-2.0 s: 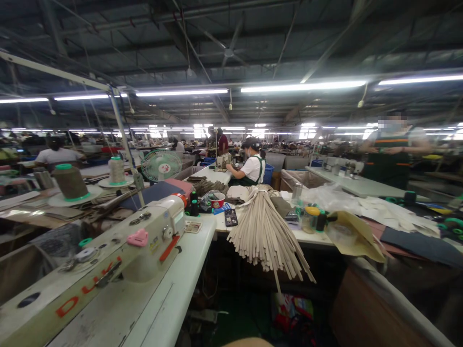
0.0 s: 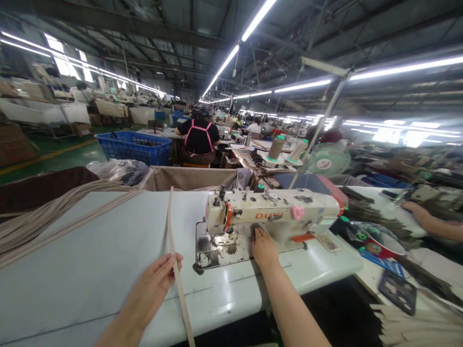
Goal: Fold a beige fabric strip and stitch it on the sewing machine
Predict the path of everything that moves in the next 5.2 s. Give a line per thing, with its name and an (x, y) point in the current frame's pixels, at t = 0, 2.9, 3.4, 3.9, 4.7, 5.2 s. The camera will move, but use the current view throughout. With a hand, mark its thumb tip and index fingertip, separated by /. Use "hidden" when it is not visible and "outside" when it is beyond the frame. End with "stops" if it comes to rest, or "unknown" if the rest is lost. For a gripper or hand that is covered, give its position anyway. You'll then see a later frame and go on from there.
beige fabric strip: (175, 265) hidden (166, 285) (181, 286) (184, 288) (181, 290)
pink-handled thread snips: hidden (210, 274) (207, 326) (213, 281) (200, 278) (199, 278)
right hand: (257, 239)/(256, 229) (212, 278)/(209, 283) (213, 325)/(204, 328) (209, 287)/(209, 281) (202, 281)/(200, 278) (201, 279)/(201, 277)

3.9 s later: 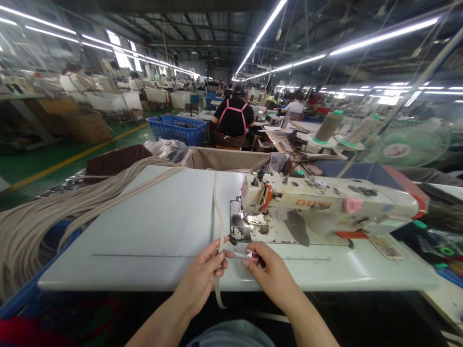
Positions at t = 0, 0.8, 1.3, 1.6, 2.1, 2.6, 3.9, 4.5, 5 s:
beige fabric strip: (220, 253) (222, 254) (220, 255) (217, 260) (218, 262) (219, 265) (221, 266) (224, 266) (242, 244)
pink-handled thread snips: (247, 255) (236, 250) (235, 250) (233, 252) (232, 257) (236, 253) (233, 256) (241, 289) (262, 285)
left hand: (227, 251)/(227, 238) (226, 251)/(230, 243) (223, 253)/(226, 248) (223, 265)/(222, 254) (223, 269)/(229, 251) (224, 271)/(227, 256) (226, 274)/(231, 258) (225, 236)/(225, 232) (233, 194)/(224, 181)
right hand: (244, 259)/(244, 254) (237, 253)/(236, 250) (237, 251)/(236, 249) (233, 256)/(233, 257) (233, 262)/(232, 262) (236, 257)/(238, 268) (233, 258)/(235, 270) (226, 287)/(229, 302) (251, 274)/(249, 287)

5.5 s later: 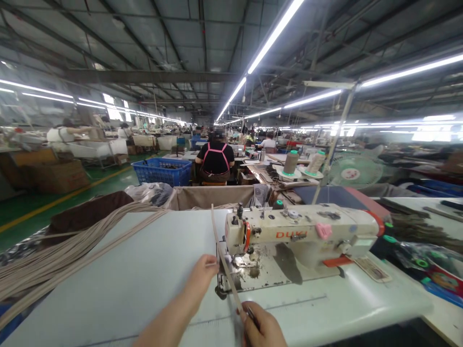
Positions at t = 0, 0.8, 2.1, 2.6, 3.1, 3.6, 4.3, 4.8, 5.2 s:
pink-handled thread snips: (251, 315) (253, 298) (243, 303) hidden hidden hidden hidden hidden hidden
left hand: (217, 267)/(216, 261) (190, 296)/(194, 268) (227, 290)/(228, 266) (227, 286)/(230, 265) (227, 288)/(230, 265) (228, 287)/(231, 265) (230, 287)/(231, 263) (230, 286)/(231, 263) (226, 287)/(221, 263)
right hand: (237, 307)/(239, 324) (243, 296)/(241, 280) (240, 300)/(237, 283) (240, 296)/(237, 282) (245, 305)/(240, 289) (244, 305)/(240, 287) (242, 305)/(239, 287) (242, 311)/(239, 286) (245, 316)/(239, 291)

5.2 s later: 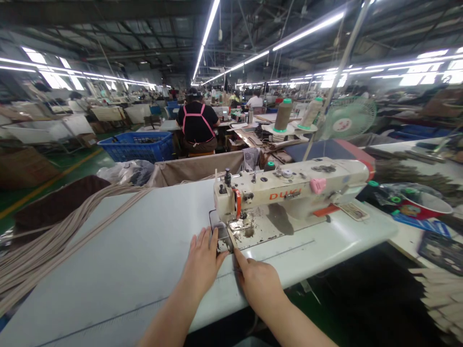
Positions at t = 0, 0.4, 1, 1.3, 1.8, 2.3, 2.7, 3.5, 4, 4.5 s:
beige fabric strip: (233, 241) (232, 239) (236, 246) (239, 257) (240, 256) (243, 263) (238, 254) (229, 232) (220, 205) (219, 201)
pink-handled thread snips: hidden hidden hidden (283, 192) (285, 157) (266, 245) stops
left hand: (224, 249)/(217, 229) (221, 248)/(216, 230) (228, 262)/(236, 246) (233, 261)/(236, 245) (234, 261)/(236, 244) (239, 266)/(234, 242) (243, 271)/(234, 241) (236, 259)/(233, 240) (232, 247)/(231, 231) (231, 244)/(230, 229)
right hand: (244, 270)/(236, 250) (244, 269)/(236, 248) (247, 258)/(243, 257) (281, 191)/(278, 180) (286, 172)/(286, 165) (266, 243)/(260, 241) stops

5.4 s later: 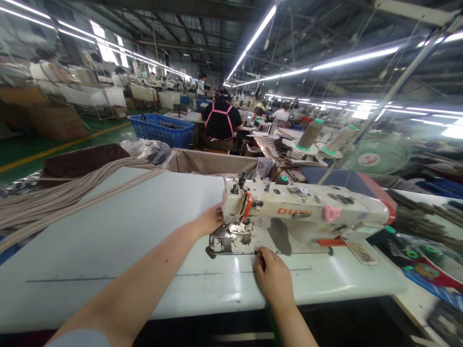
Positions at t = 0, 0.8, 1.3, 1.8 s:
beige fabric strip: (222, 204) (199, 197) (200, 202) (205, 208)
left hand: (224, 218)/(231, 214) (217, 227)/(221, 228) (219, 236)/(222, 238) (232, 251)/(228, 243)

